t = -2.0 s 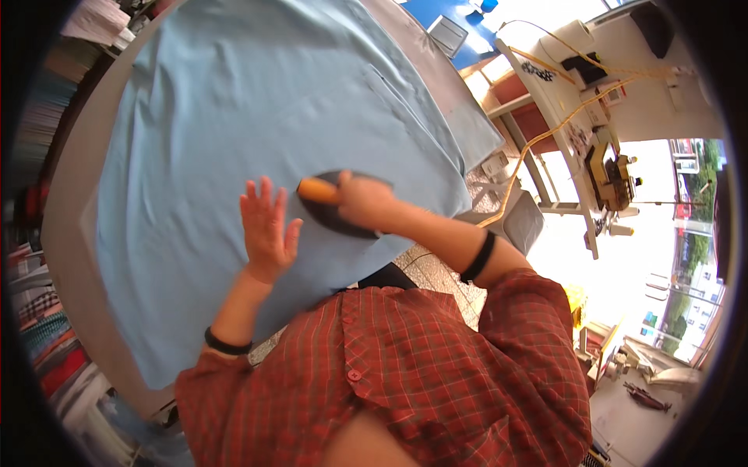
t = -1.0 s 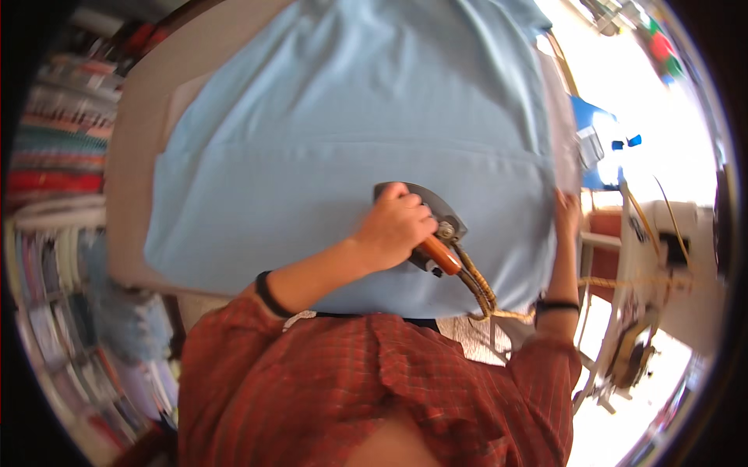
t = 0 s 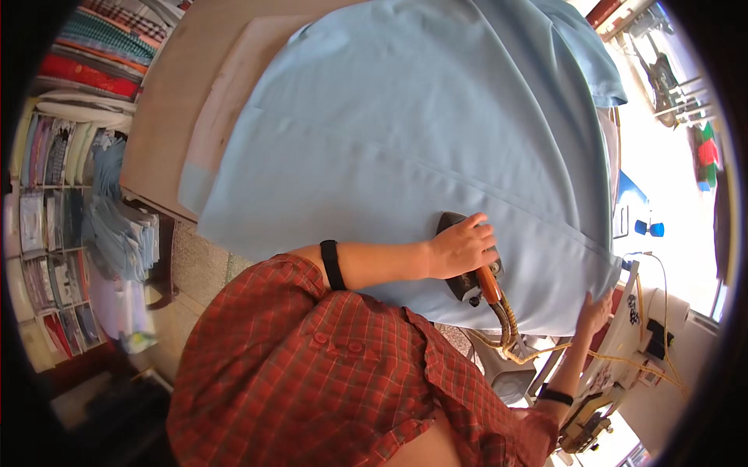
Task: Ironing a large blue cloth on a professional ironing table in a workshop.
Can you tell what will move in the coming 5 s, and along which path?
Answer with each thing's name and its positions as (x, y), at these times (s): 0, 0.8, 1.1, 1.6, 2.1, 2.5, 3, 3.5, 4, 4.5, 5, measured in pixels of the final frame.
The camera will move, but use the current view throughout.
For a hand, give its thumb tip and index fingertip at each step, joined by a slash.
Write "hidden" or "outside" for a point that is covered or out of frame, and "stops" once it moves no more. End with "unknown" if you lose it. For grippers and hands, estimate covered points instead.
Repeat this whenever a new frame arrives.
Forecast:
steam iron with orange handle: (469, 257) (364, 184) (342, 176) (299, 149) (280, 128) (269, 191) (371, 222) (306, 213) (492, 207) (411, 192) (322, 101)
large light blue curtain cloth: (427, 158) (410, 143) (411, 142) (422, 139) (429, 150) (429, 150) (429, 150) (429, 150) (429, 150) (429, 150) (447, 129)
left hand: (478, 257)/(484, 255) (265, 115)/(255, 106) (267, 107)/(261, 102) (264, 99)/(268, 97) (259, 108)/(256, 97) (234, 194)/(229, 177) (234, 190)/(229, 173) (279, 137)/(274, 118) (279, 131)/(273, 112) (276, 112)/(272, 98) (296, 52)/(294, 45)
right hand: (590, 296)/(607, 289) (364, 187)/(375, 154) (340, 171)/(352, 147) (296, 142)/(307, 127) (277, 115)/(288, 112) (268, 180)/(274, 177) (376, 217)/(384, 207) (306, 216)/(308, 205) (508, 198)/(518, 200) (424, 185)/(435, 176) (326, 88)/(331, 83)

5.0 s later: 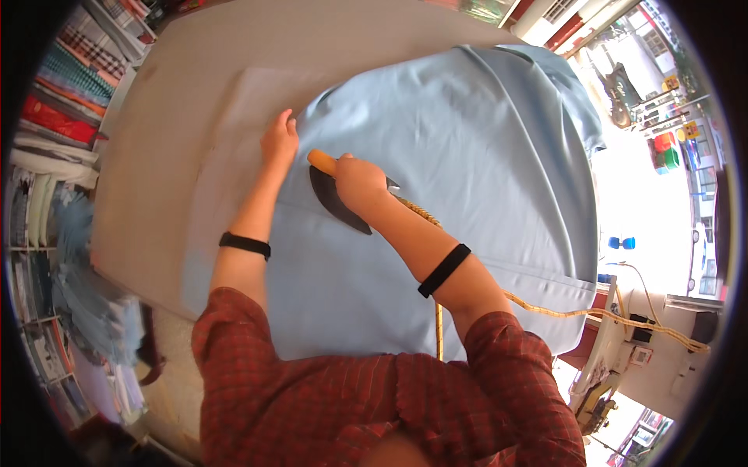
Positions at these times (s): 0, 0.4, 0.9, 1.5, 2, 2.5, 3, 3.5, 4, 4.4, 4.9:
steam iron with orange handle: (345, 193) (463, 144) (476, 149) (312, 166) (423, 188) (520, 191) (506, 270) (513, 278) (453, 319) (512, 304) (517, 307)
large light blue curtain cloth: (438, 187) (433, 202) (415, 193) (414, 193) (410, 213) (412, 224) stops
left hand: (295, 122)/(290, 112) (341, 77)/(333, 88) (308, 67)/(303, 83) (299, 92)/(294, 96) (289, 96)/(282, 93) (342, 153)/(343, 128) (332, 151)/(331, 123) (314, 234)/(315, 207) unknown
right hand: (348, 178)/(351, 171) (474, 130)/(479, 129) (486, 137)/(491, 142) (311, 150)/(313, 144) (434, 180)/(440, 172) (530, 180)/(533, 182) (524, 263)/(529, 259) (526, 271)/(527, 265) (460, 327)/(464, 318) (527, 303)/(539, 290) (495, 349)/(500, 346)

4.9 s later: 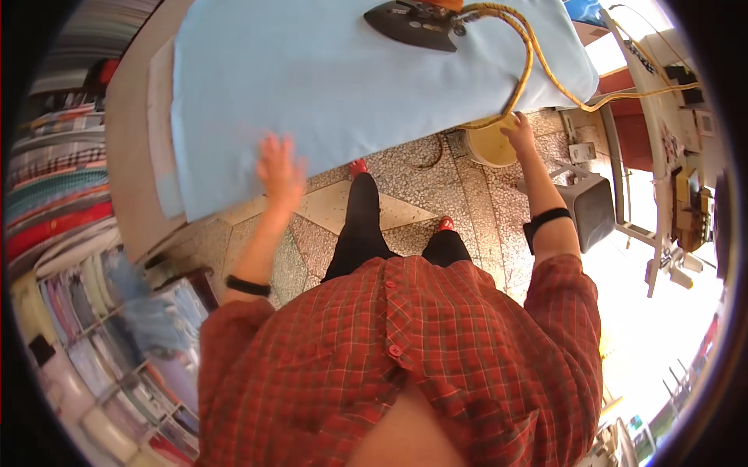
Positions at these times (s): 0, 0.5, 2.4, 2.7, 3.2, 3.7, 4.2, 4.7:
large light blue curtain cloth: (351, 76) (351, 76) (351, 76) (370, 28) (386, 20) (379, 6) (357, 22) (353, 24)
left hand: (305, 158)/(286, 133) (462, 193)/(436, 167) (238, 56)/(231, 48) (266, 14)/(261, 4) outside outside (244, 73)/(231, 67) (242, 63)/(230, 68)
right hand: (502, 128)/(509, 124) (473, 158)/(471, 152) (553, 2)/(554, 5) outside outside outside (502, 9)/outside (411, 23)/(412, 6)

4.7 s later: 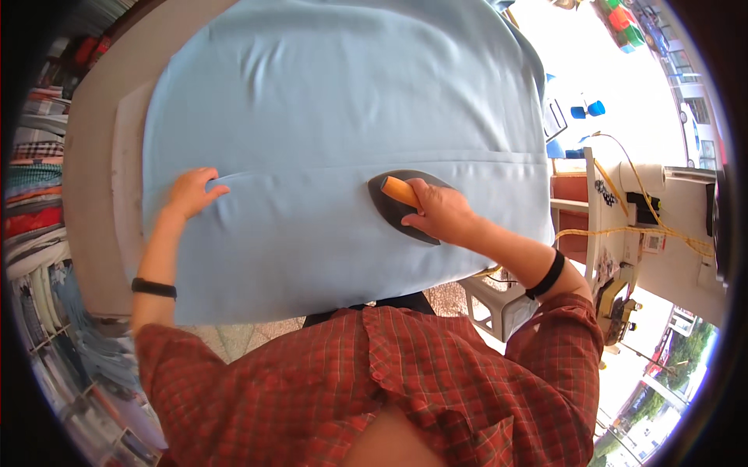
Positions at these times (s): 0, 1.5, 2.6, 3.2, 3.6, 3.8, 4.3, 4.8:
steam iron with orange handle: (413, 205) (343, 207) (255, 133) (303, 142) (318, 142) (314, 142) (322, 133) (327, 139)
large light blue curtain cloth: (345, 158) (286, 149) (260, 170) (349, 122) (378, 127) (372, 135) (379, 145) (378, 147)
left hand: (224, 188)/(209, 185) (151, 194)/(145, 196) (150, 267)/(150, 266) (188, 146)/(181, 133) (297, 132)/(319, 114) (299, 148)/(309, 139) (309, 148)/(317, 139) (312, 148)/(319, 137)
right hand: (409, 219)/(415, 184) (360, 216)/(361, 170) (251, 128)/(261, 119) (302, 138)/(314, 116) (518, 137)/(522, 109) (520, 143)/(522, 123) (553, 64)/(559, 54) (545, 212)/(531, 221)

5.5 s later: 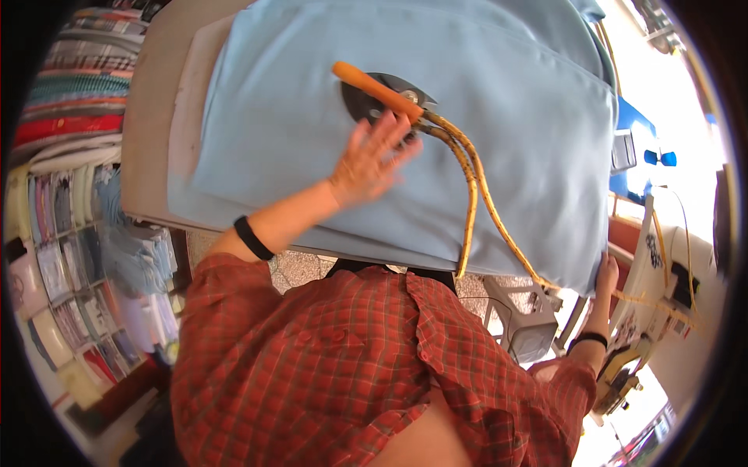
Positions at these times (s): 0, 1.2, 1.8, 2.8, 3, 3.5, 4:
steam iron with orange handle: (386, 102) (301, 163) (236, 86) (332, 163) (362, 174) (477, 171) (549, 176)
large light blue curtain cloth: (415, 140) (331, 95) (321, 103) (352, 110) (358, 116) (385, 124) (406, 111)
left hand: (400, 179)/(421, 144) (215, 144)/(213, 157) (213, 145)/(214, 156) (209, 148)/(211, 156) (210, 148)/(211, 157) (237, 207)/(242, 210) (327, 211)/(332, 214)
right hand: (611, 258)/(611, 259) (310, 162)/(313, 143) (233, 78)/(239, 73) (344, 163)/(347, 148) (375, 179)/(381, 165) (496, 171)/(500, 162) (568, 177)/(572, 172)

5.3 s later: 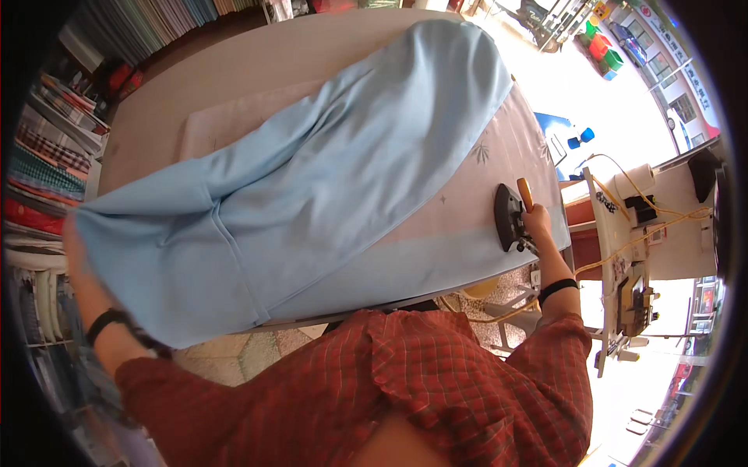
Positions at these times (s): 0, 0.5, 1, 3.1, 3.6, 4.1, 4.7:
steam iron with orange handle: (514, 216) (528, 189) (539, 175) stops
large light blue curtain cloth: (310, 187) (349, 168) (352, 113) (269, 224) (286, 226) (201, 205) (229, 221)
left hand: (68, 214)/(74, 208) (377, 243)/(377, 220) (219, 221)/(212, 208) unknown
right hand: (525, 214)/(529, 214) (540, 186)/(544, 185) (512, 147)/(509, 150) unknown

